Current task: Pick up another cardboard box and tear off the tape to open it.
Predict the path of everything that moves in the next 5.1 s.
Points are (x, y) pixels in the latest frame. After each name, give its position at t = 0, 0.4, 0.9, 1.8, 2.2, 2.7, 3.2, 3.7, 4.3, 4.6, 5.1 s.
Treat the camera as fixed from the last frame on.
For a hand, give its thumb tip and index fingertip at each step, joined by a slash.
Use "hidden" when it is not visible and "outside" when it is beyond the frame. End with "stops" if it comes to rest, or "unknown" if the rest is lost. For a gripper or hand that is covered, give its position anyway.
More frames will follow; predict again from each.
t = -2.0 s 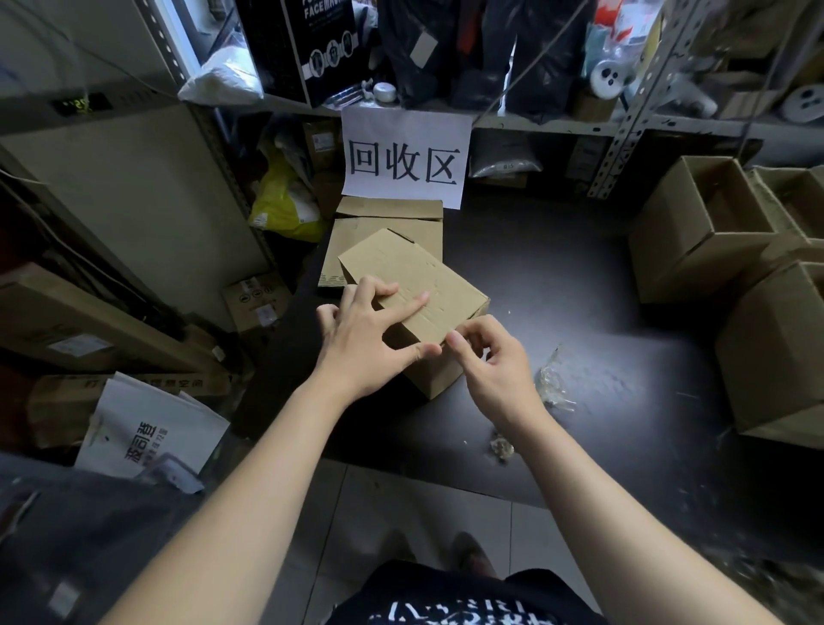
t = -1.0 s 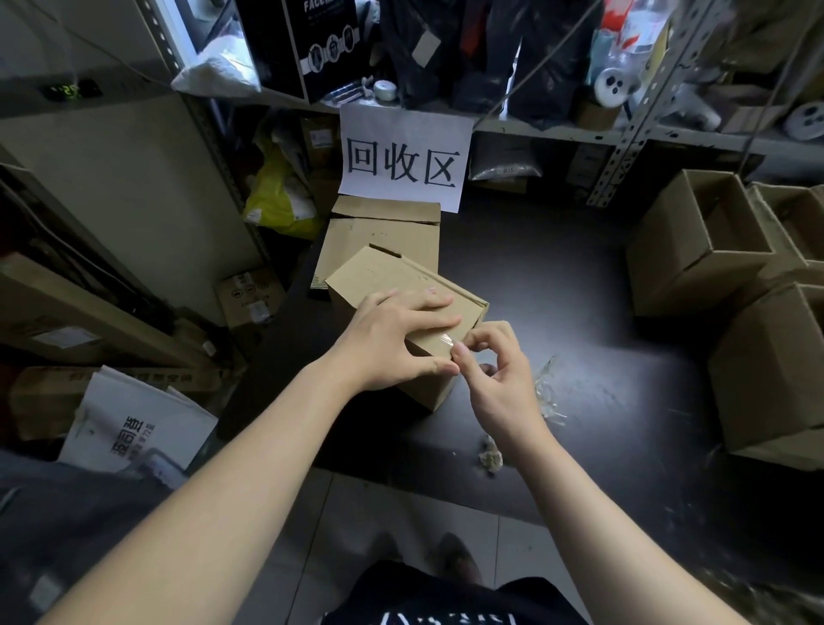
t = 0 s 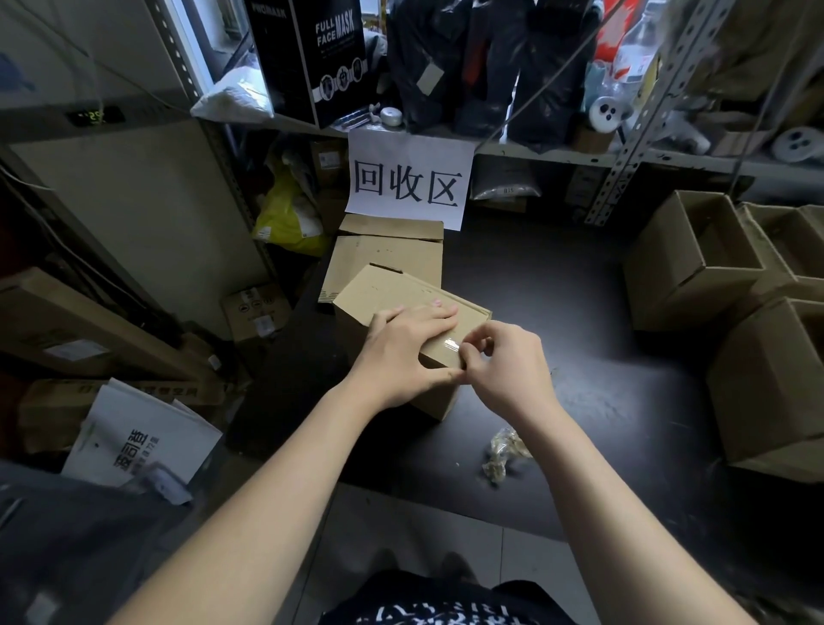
small brown cardboard box: (412, 332) (424, 334) (436, 335) (453, 348) (455, 351) (452, 347) (452, 345) (441, 355) (426, 354) (430, 343) (425, 345)
strip of clear packing tape: (453, 345) (473, 355) (484, 353) (502, 348) (500, 347) (515, 339) (519, 350) (443, 329) (431, 319) (402, 343) (412, 331)
left hand: (467, 367)/(456, 309) (485, 386)/(469, 321) (508, 379)/(468, 320) (529, 368)/(475, 317) (507, 363)/(472, 320) (516, 363)/(466, 311) (515, 354)/(462, 310) (402, 332)/(412, 301) (371, 342)/(376, 326) stops
right hand: (469, 344)/(466, 348) (491, 350)/(490, 363) (494, 356)/(490, 352) (512, 348)/(522, 339) (496, 343)/(486, 337) (514, 335)/(512, 342) (521, 351)/(527, 347) (452, 320)/(448, 313) (459, 303)/(441, 295) (413, 340)/(399, 340) (414, 335)/(426, 269)

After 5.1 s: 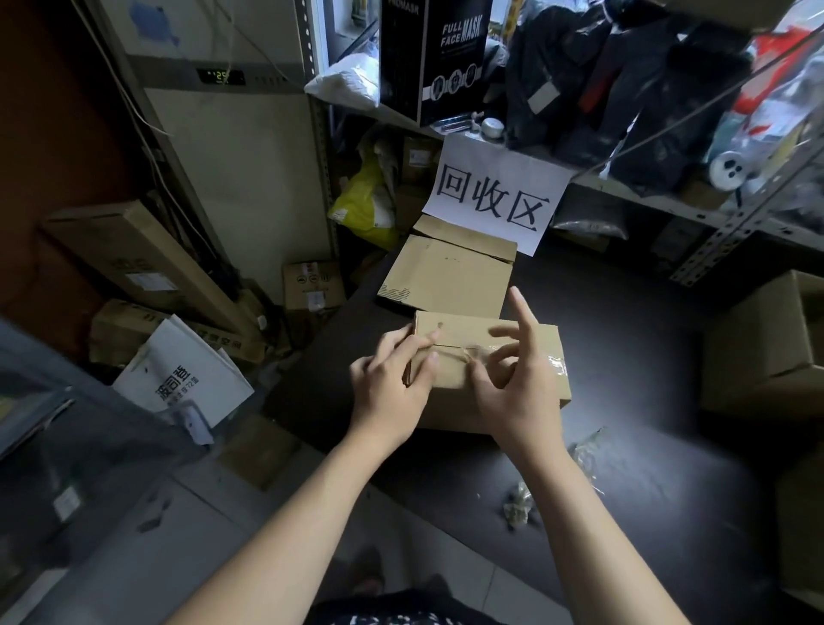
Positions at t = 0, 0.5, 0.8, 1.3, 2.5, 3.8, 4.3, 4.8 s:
small brown cardboard box: (482, 370) (480, 376) (475, 378) (485, 377) (496, 363) (464, 408) (476, 373) (473, 360)
strip of clear packing tape: (476, 356) (510, 364) (503, 364) (469, 360) (515, 333) (480, 352) (519, 351) (499, 383)
left hand: (431, 353)/(437, 332) (430, 355)/(437, 337) (433, 355)/(439, 336) (443, 355)/(447, 342) (468, 390)/(449, 362) (489, 384)/(451, 292) (465, 401)/(461, 350) (465, 381)/(448, 370)
right hand: (474, 358)/(505, 296) (552, 375)/(537, 369) (526, 362)/(533, 350) (489, 366)/(495, 377) (536, 348)/(527, 341) (504, 354)/(501, 356) (541, 347)/(530, 355) (501, 383)/(501, 390)

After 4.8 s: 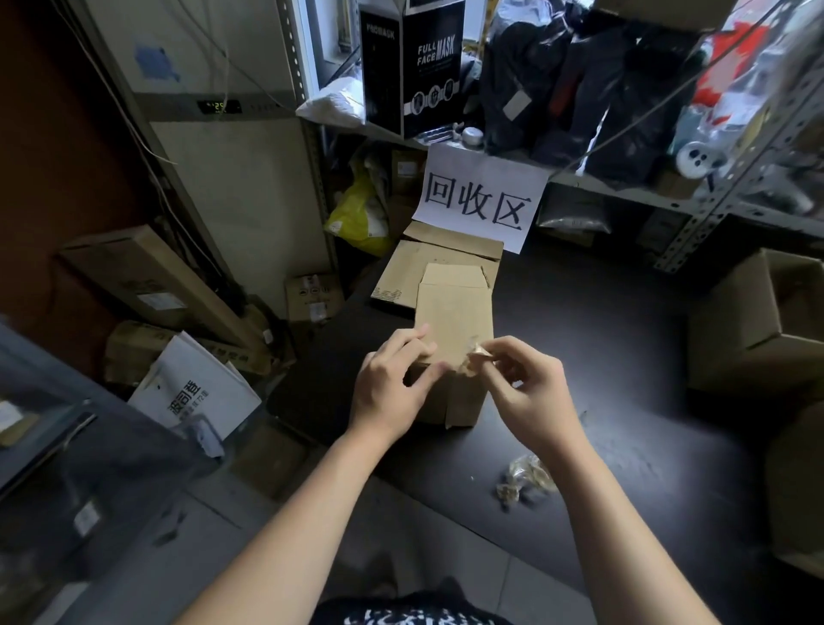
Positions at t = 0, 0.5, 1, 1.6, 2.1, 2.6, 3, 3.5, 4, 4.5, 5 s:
small brown cardboard box: (453, 343) (453, 343) (453, 342) (465, 344) (470, 341) (478, 367) (486, 352) (494, 351) (485, 344) (513, 359) (499, 359)
strip of clear packing tape: (474, 358) (468, 365) (464, 353) (471, 350) (463, 358) (504, 300) (496, 305) (506, 311) (525, 310) (572, 433) hidden
left hand: (445, 361)/(431, 354) (445, 364)/(433, 353) (437, 377)/(433, 348) (448, 383)/(450, 345) (450, 382)/(453, 343) (458, 351)/(434, 353) (501, 382)/(473, 332) (502, 378)/(475, 330) (491, 372)/(463, 321) (472, 401)/(483, 338) (487, 367)/(458, 317)
right hand: (476, 359)/(475, 365) (471, 377)/(471, 359) (475, 359)/(476, 362) (491, 346)/(485, 344) (474, 361)/(476, 350) (523, 279)/(520, 287) (500, 301)/(495, 311) (504, 315)/(519, 308) (538, 319)/(537, 315) (584, 444)/(580, 431) (481, 428)/(534, 362)

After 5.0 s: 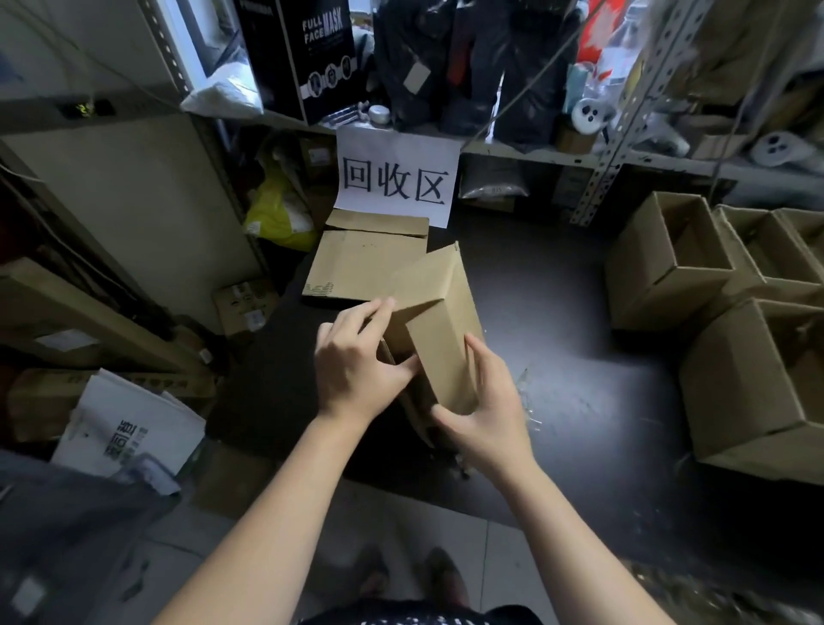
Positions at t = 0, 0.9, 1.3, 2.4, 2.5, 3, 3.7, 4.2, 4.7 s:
small brown cardboard box: (433, 338) (396, 338) (373, 322) (385, 309) (386, 301) (359, 264) (363, 256) (356, 247) (374, 251)
left hand: (422, 347)/(386, 303) (325, 305)/(329, 306) (381, 306)/(326, 301) (327, 321)/(314, 295) (336, 326)/(313, 293) (310, 279)/(293, 254) (316, 269)/(306, 253) (359, 266)/(360, 232) (501, 329)/(498, 275)
right hand: (426, 408)/(466, 334) (444, 364)/(451, 320) (403, 369)/(408, 330) (437, 354)/(459, 326) (435, 347)/(460, 316) (395, 294)/(416, 272) (390, 284)/(408, 261) (409, 296)/(431, 274) (554, 358)/(577, 328)

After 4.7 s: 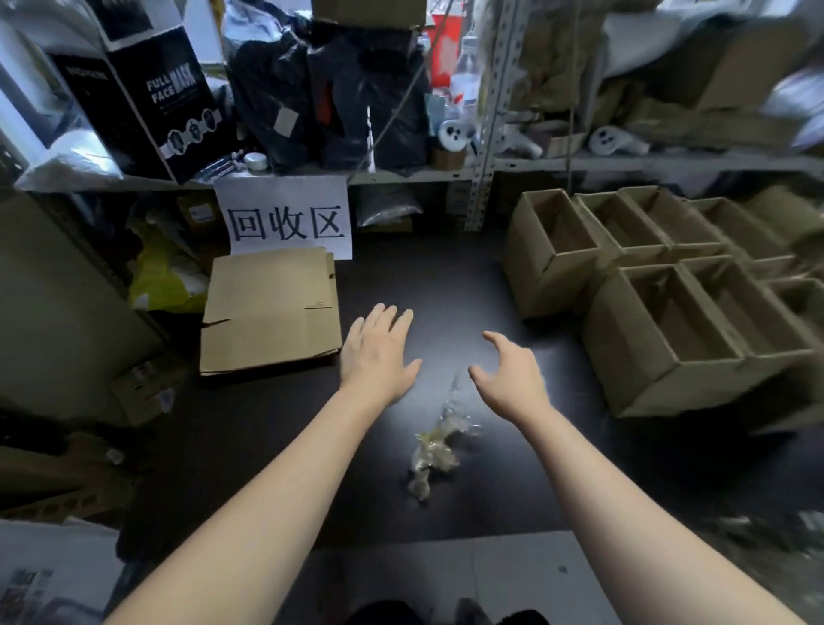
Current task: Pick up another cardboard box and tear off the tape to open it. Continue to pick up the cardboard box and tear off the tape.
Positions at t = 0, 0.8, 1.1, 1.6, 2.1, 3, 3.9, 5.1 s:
small brown cardboard box: (550, 253) (550, 253) (550, 253) (546, 246) (495, 247) (295, 389) (271, 397) (258, 391)
left hand: (419, 350)/(404, 299) (510, 345)/(488, 295) (531, 312)/(512, 271) (540, 298)/(514, 263) (498, 288)/(473, 244) (283, 440)/(270, 419) (250, 447)/(226, 419) (268, 418)/(263, 400)
right hand: (474, 364)/(488, 330) (553, 336)/(576, 299) (555, 309)/(592, 286) (549, 293)/(586, 265) (525, 284)/(540, 240) (340, 406)/(336, 391) (300, 411)/(294, 417) (290, 400)/(292, 406)

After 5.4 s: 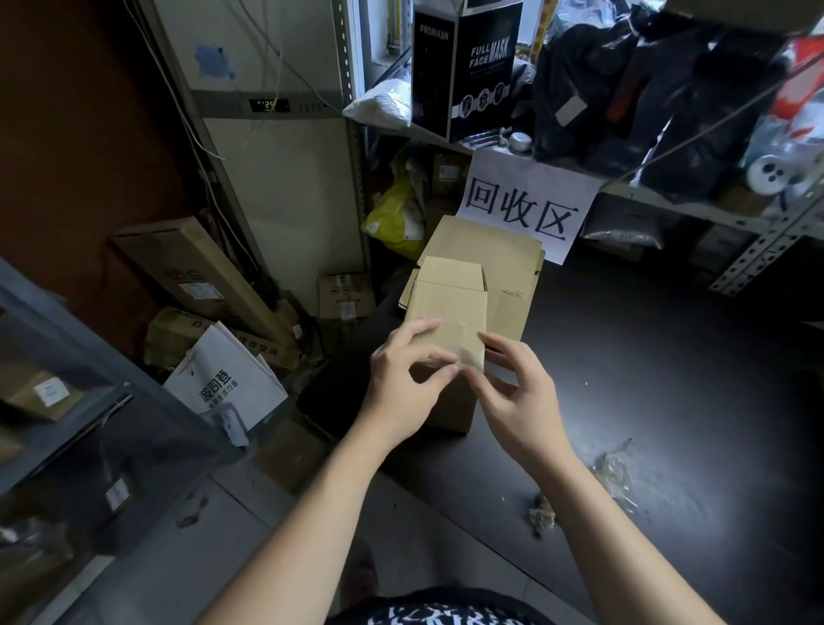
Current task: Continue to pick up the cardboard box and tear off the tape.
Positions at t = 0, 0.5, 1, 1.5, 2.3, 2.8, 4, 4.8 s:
small brown cardboard box: (447, 338) (445, 334) (452, 334) (456, 338) (387, 380) (397, 393) stops
left hand: (453, 368)/(455, 361) (450, 361)/(452, 359) (442, 369)/(443, 335) (452, 374)/(446, 337) (457, 360)/(426, 323) (451, 436)/(451, 389) (445, 436)/(435, 385) (446, 437)/(437, 389)
right hand: (468, 367)/(474, 341) (467, 364)/(462, 349) (467, 360)/(464, 352) (474, 367)/(478, 371) (471, 360)/(465, 364) (484, 409)/(478, 399) (478, 412)/(475, 421) (481, 412)/(476, 414)

